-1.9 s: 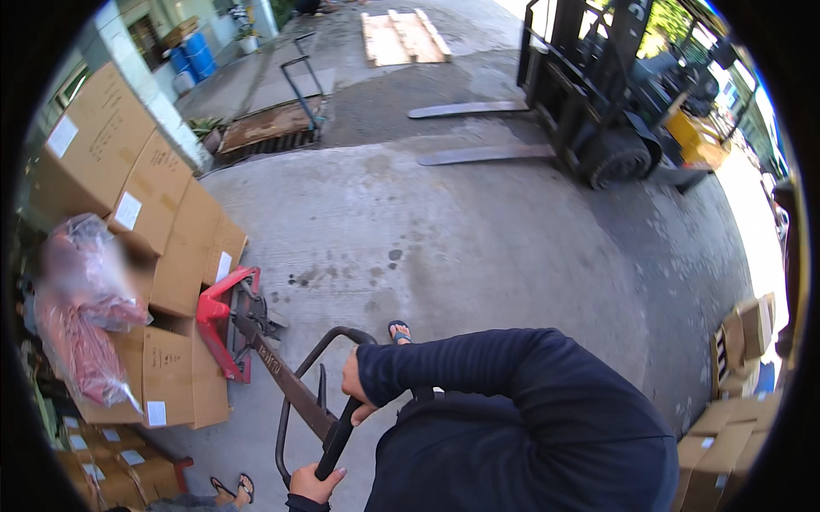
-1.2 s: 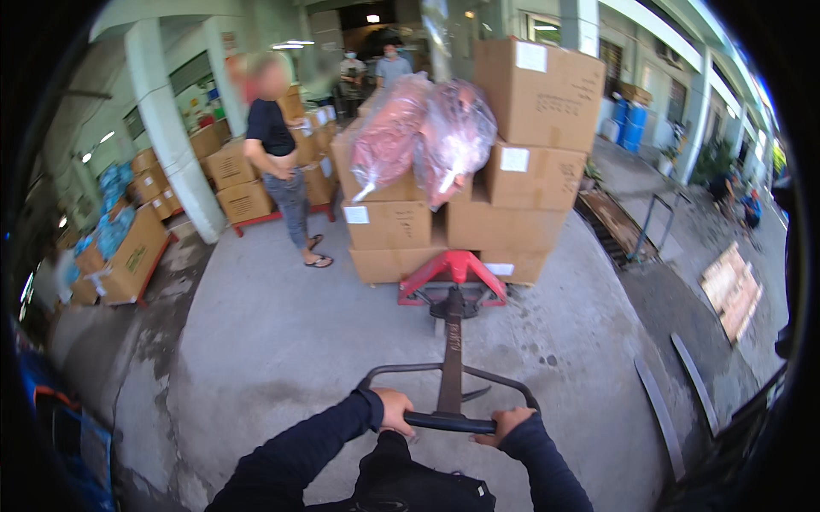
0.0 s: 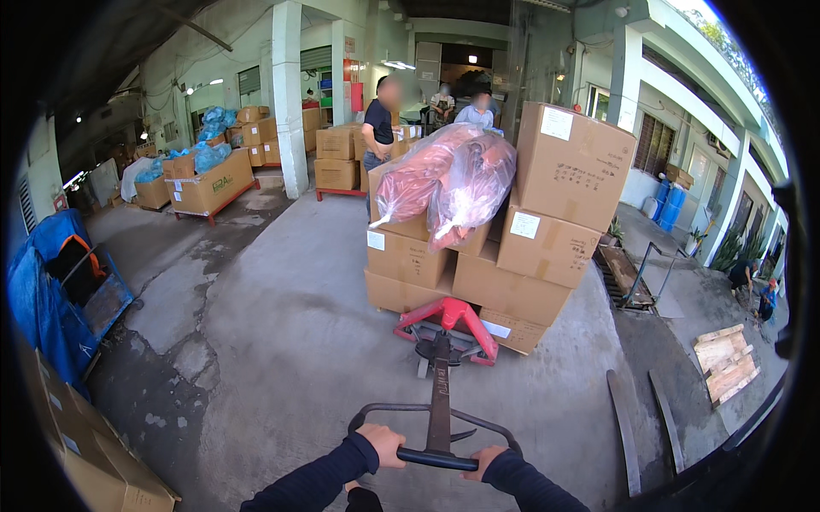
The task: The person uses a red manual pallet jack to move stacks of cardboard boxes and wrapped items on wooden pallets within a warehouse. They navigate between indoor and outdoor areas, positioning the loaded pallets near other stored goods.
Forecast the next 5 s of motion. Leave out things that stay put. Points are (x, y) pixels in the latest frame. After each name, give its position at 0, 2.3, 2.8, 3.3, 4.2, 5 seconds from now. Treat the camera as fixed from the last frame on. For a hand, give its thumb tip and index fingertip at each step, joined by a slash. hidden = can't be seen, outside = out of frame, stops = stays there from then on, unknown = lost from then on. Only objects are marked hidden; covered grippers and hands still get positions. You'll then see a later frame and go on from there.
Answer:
red manual pallet jack: (442, 348) outside outside outside hidden hidden
pallet load of cardboard boxes and pink plastic bags: (487, 224) outside outside outside hidden hidden
right hand: (461, 481)/(476, 472) outside outside unknown

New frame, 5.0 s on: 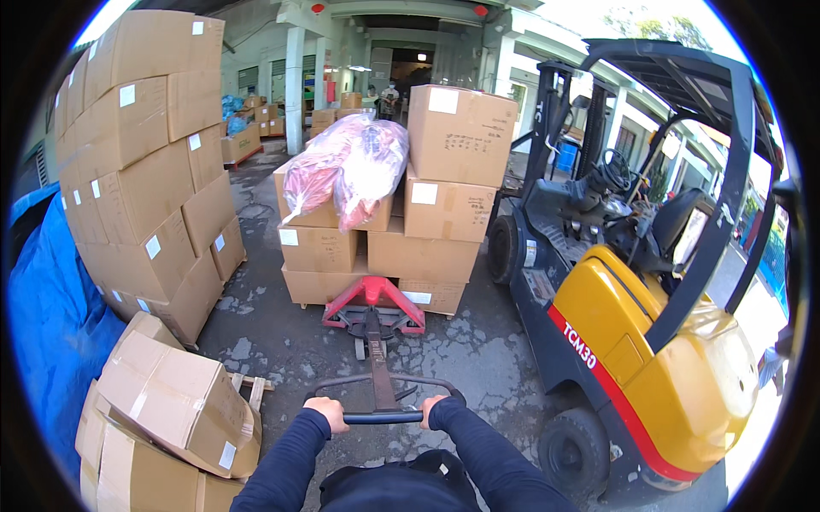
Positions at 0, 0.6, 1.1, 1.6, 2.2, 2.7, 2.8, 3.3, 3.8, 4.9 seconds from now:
red manual pallet jack: (373, 326) (406, 449) outside outside hidden hidden hidden hidden hidden hidden
pallet load of cardboard boxes and pink plastic bags: (391, 205) (433, 321) (450, 472) outside hidden hidden hidden hidden hidden hidden
left hand: (344, 429)/(334, 421) outside outside unknown
right hand: (425, 425)/(426, 417) outside/(505, 498) outside unknown

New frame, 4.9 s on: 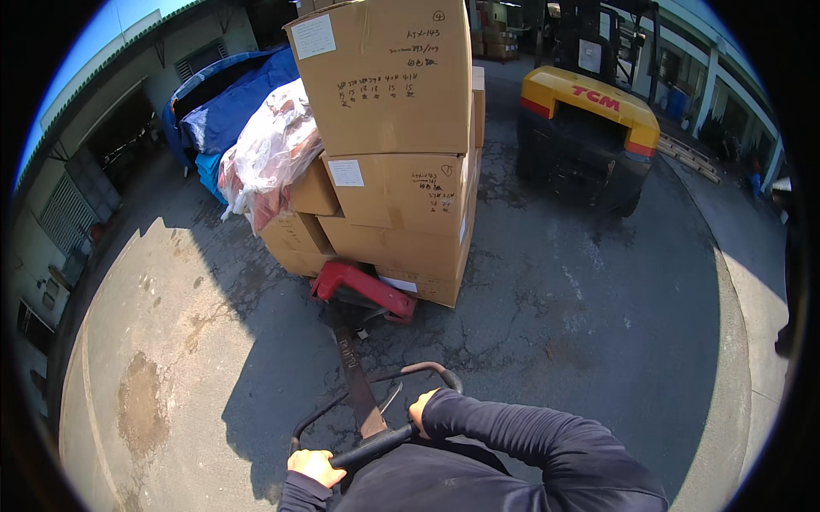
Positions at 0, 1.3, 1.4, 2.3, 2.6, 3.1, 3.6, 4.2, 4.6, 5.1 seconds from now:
red manual pallet jack: (348, 314) hidden hidden hidden hidden hidden outside outside outside hidden
pallet load of cardboard boxes and pink plastic bags: (372, 166) hidden hidden hidden hidden hidden (143, 506) (139, 441) (129, 420) hidden

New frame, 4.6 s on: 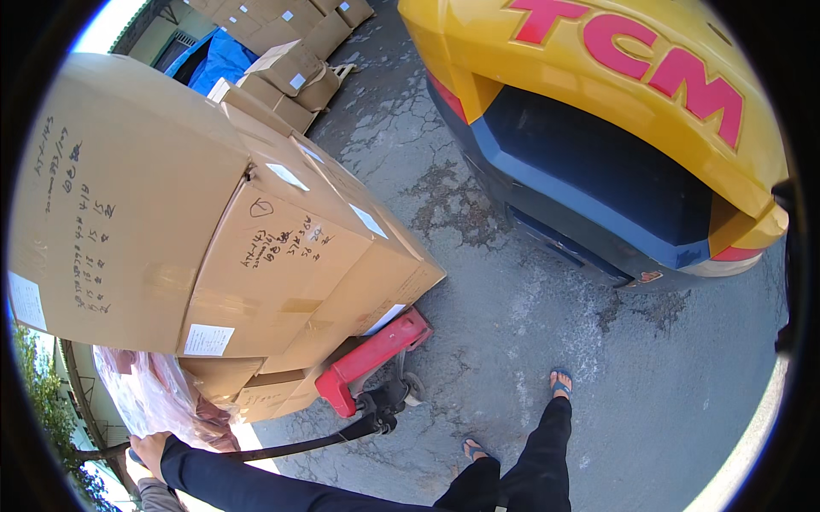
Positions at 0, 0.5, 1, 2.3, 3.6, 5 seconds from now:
red manual pallet jack: (378, 384) outside outside outside outside outside
pallet load of cardboard boxes and pink plastic bags: (218, 262) (171, 490) outside outside outside (196, 474)
left hand: (127, 450)/(130, 443) (156, 492)/(154, 485) outside outside unknown
right hand: (144, 454)/(144, 445) (173, 503)/(167, 492) outside outside unknown

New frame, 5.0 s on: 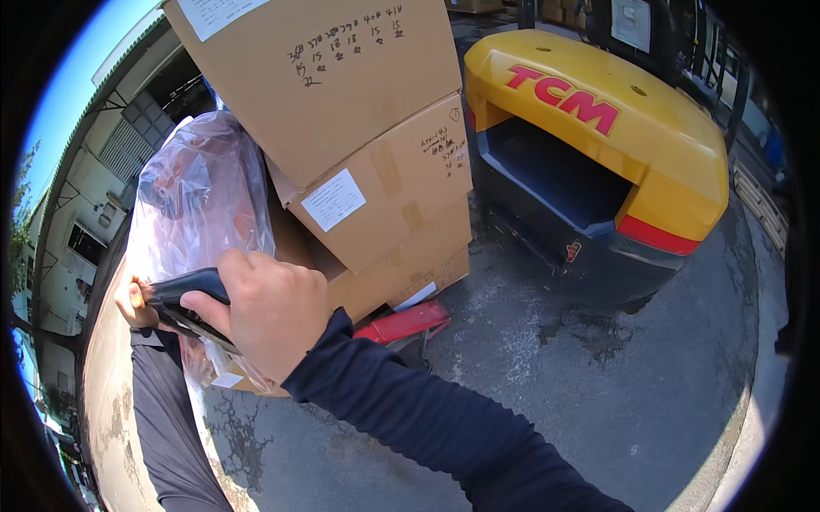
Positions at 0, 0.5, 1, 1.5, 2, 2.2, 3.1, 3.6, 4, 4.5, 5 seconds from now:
red manual pallet jack: (397, 333) (404, 231) (401, 210) (407, 209) (402, 208) (400, 183) (287, 359) (319, 404) (433, 397) (608, 308) (406, 237)
pallet load of cardboard boxes and pink plastic bags: (320, 179) (340, 108) (329, 101) (316, 116) (310, 119) (318, 118) (200, 252) (214, 312) (339, 250) (504, 68) (330, 83)
left hand: (130, 286)/(142, 293) (165, 192)/(169, 215) (165, 165)/(168, 186) (161, 166)/(173, 181) (174, 160)/(189, 176) (182, 164)/(197, 182) (312, 383)/(298, 368) (324, 472)/(321, 463) outside (539, 484)/(539, 487) (315, 199)/(256, 203)
right hand: (194, 305)/(238, 288) (269, 124)/(296, 125) (269, 112)/(279, 113) (298, 98)/(298, 102) (307, 98)/(303, 101) (321, 93)/(319, 99) (411, 365)/(422, 360) (387, 483)/(414, 467) outside/(551, 487) (673, 277)/(655, 262) (467, 89)/(472, 100)

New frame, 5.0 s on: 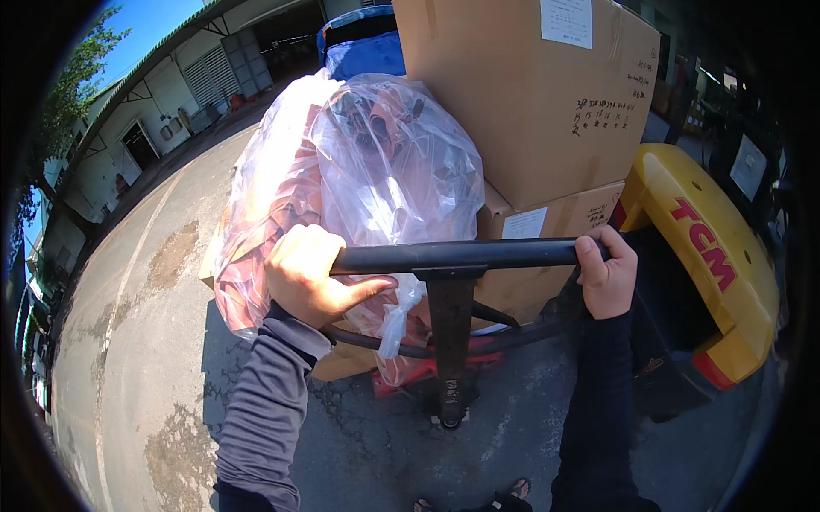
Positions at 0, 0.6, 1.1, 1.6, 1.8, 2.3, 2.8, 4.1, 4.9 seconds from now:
red manual pallet jack: (446, 358) (508, 266) (555, 222) (545, 191) (540, 185) (518, 188) (485, 195) (411, 161) (398, 151)
pallet load of cardboard boxes and pink plastic bags: (442, 173) (507, 137) (544, 119) (528, 104) (517, 100) (473, 104) (440, 113) (408, 126) (398, 114)
left hand: (387, 280)/(333, 262) (426, 166)/(403, 151) (444, 143)/(434, 135) (453, 131)/(443, 126) (455, 130)/(447, 128) (441, 136)/(423, 140) (396, 134)/(382, 137) (345, 118)/(338, 115) (348, 115)/(345, 112)
right hand: (572, 234)/(573, 241) (550, 168)/(568, 181) (555, 124)/(555, 131) (530, 106)/(530, 115) (514, 100)/(511, 107) (473, 100)/(462, 104) (440, 104)/(433, 106) (405, 91)/(408, 93) (408, 105)/(417, 108)

